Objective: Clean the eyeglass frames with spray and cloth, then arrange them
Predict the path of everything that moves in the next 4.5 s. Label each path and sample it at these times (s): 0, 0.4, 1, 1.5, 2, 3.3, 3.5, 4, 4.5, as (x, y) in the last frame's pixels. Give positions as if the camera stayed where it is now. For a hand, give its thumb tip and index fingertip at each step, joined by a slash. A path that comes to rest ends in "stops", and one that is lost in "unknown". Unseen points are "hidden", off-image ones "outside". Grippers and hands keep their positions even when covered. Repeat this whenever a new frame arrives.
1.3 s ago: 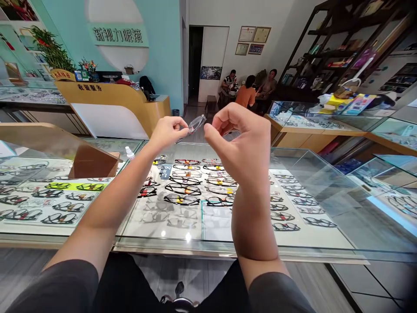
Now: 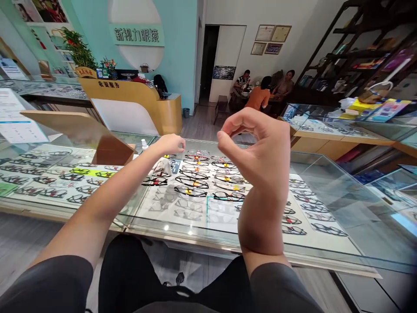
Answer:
beige cleaning cloth: hidden (166, 165) (159, 160) (179, 213) stops
black-framed eyeglasses: hidden hidden hidden hidden (158, 177) (194, 153) (194, 154) (196, 155) (192, 153)
left hand: (183, 152)/(183, 151) (164, 163)/(160, 159) (154, 148)/(154, 151) (172, 182)/(171, 183) (153, 180)/(155, 179) (193, 154)/(190, 156) (193, 154)/(190, 156) (197, 159)/(193, 160) (193, 154)/(190, 156)
right hand: (223, 135)/(225, 142) (211, 157)/(216, 170) (209, 181)/(214, 191) (188, 189)/(191, 192) (175, 201)/(174, 203) (198, 154)/(201, 162) (213, 149)/(213, 151) (198, 156)/(211, 144) (206, 160)/(212, 141)

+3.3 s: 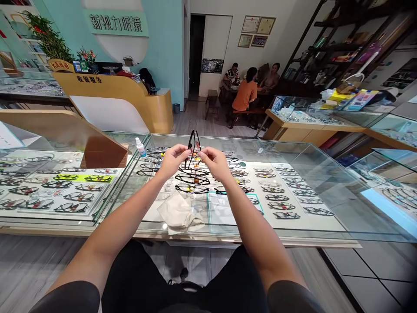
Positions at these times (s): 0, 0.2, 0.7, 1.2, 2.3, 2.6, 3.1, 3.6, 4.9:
black-framed eyeglasses: (194, 150) (193, 151) (195, 152) (191, 150) (198, 146) (200, 145) (201, 146) (203, 145) (199, 148)
small spray bottle: (140, 148) (140, 148) (140, 148) (140, 148) (140, 148) (140, 147) (139, 145) (152, 135) (181, 157)
left hand: (193, 151)/(189, 153) (192, 151)/(189, 153) (196, 155)/(192, 157) (192, 151)/(189, 153) (180, 145)/(179, 148) (148, 135)/(149, 140) (146, 147)/(139, 143) (159, 138)/(156, 136) (191, 152)/(182, 164)
right hand: (197, 151)/(201, 158) (212, 144)/(211, 146) (197, 153)/(210, 140) (205, 156)/(210, 136) (189, 160)/(189, 151) (191, 159)/(191, 150) (193, 157)/(192, 150) (196, 155)/(194, 148) (198, 151)/(189, 151)

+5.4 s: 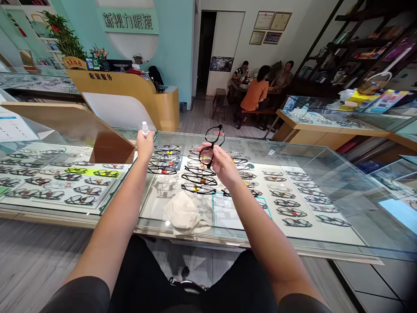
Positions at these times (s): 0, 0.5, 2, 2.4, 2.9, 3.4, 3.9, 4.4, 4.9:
beige cleaning cloth: (186, 212) (186, 212) (185, 213) (189, 215) (195, 177) (189, 158) (199, 156) (200, 159) (201, 170)
black-framed eyeglasses: (211, 146) (211, 146) (221, 139) (222, 140) (221, 141) (210, 148) (216, 145) (213, 147) (209, 147)
small spray bottle: (145, 132) (144, 142) (147, 145) stops
left hand: (151, 132)/(152, 133) (151, 146)/(149, 144) (181, 201)/(175, 197) (181, 201)/(181, 197) (193, 160)/(193, 151) (195, 146)/(183, 140) (193, 154)/(192, 143) (206, 156)/(197, 148) (210, 160)/(208, 158)
right hand: (212, 148)/(201, 146) (211, 148)/(201, 147) (223, 141)/(213, 138) (223, 141)/(213, 138) (223, 143)/(212, 141) (211, 151)/(199, 150) (215, 146)/(205, 145) (209, 150)/(201, 149) (209, 151)/(196, 150)

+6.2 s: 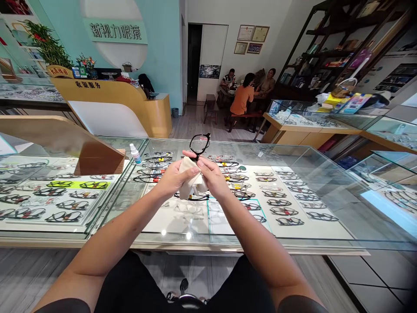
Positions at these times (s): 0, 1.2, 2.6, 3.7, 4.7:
beige cleaning cloth: (192, 178) (192, 180) (182, 168) (184, 163) (180, 171)
black-framed eyeglasses: (197, 156) (198, 159) (193, 169) (194, 168) (188, 170)
left hand: (201, 170)/(196, 164) (198, 163)/(195, 166) (183, 150)/(186, 163) (193, 167)/(188, 161) (184, 152)/(180, 165)
right hand: (196, 160)/(183, 157) (196, 162)/(183, 166) (192, 167)/(186, 173) (194, 166)/(192, 178) (188, 172)/(186, 182)

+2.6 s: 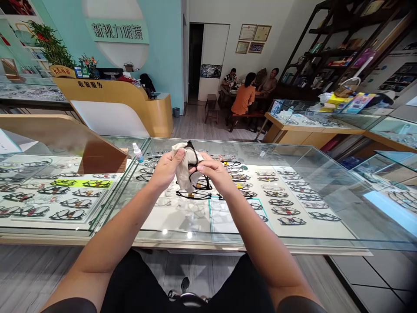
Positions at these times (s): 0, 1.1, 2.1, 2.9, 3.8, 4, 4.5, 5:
beige cleaning cloth: (184, 167) (187, 162) (183, 169) (194, 197) (198, 220) stops
black-framed eyeglasses: (196, 168) (197, 167) (191, 169) (220, 148) (215, 152) (208, 160) (205, 172) (207, 175)
left hand: (186, 149)/(188, 163) (196, 166)/(190, 160) (187, 151)/(183, 164) (210, 177)/(204, 180) (198, 170)/(196, 176) (181, 156)/(181, 161) (199, 174)/(189, 151) (200, 178)/(193, 157)
right hand: (195, 166)/(189, 172) (197, 165)/(195, 177) (191, 171)/(188, 181) (224, 145)/(218, 152) (218, 148)/(212, 153) (210, 155)/(205, 164) (205, 169)/(203, 178) (204, 165)/(207, 178)

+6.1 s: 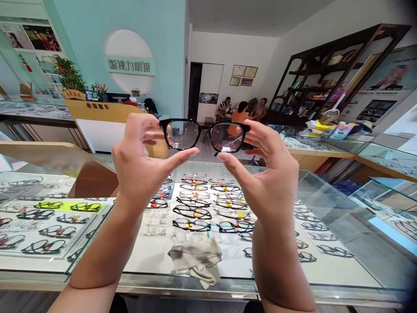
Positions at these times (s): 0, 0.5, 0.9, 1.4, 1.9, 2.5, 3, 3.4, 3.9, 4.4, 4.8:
left hand: (199, 155)/(163, 127) (199, 153)/(169, 133) (200, 154)/(168, 134) (201, 151)/(171, 131) (203, 157)/(169, 126) (201, 162)/(165, 122) (196, 153)/(168, 118) (198, 153)/(169, 119) (198, 156)/(163, 119) stops
right hand: (220, 154)/(240, 120) (222, 157)/(238, 128) (221, 157)/(237, 129) (225, 153)/(244, 117) (224, 151)/(241, 120) (223, 153)/(237, 121) (223, 152)/(238, 118) (222, 152)/(239, 117) (217, 153)/(231, 124) (242, 139)/(231, 125) (248, 136)/(234, 129)

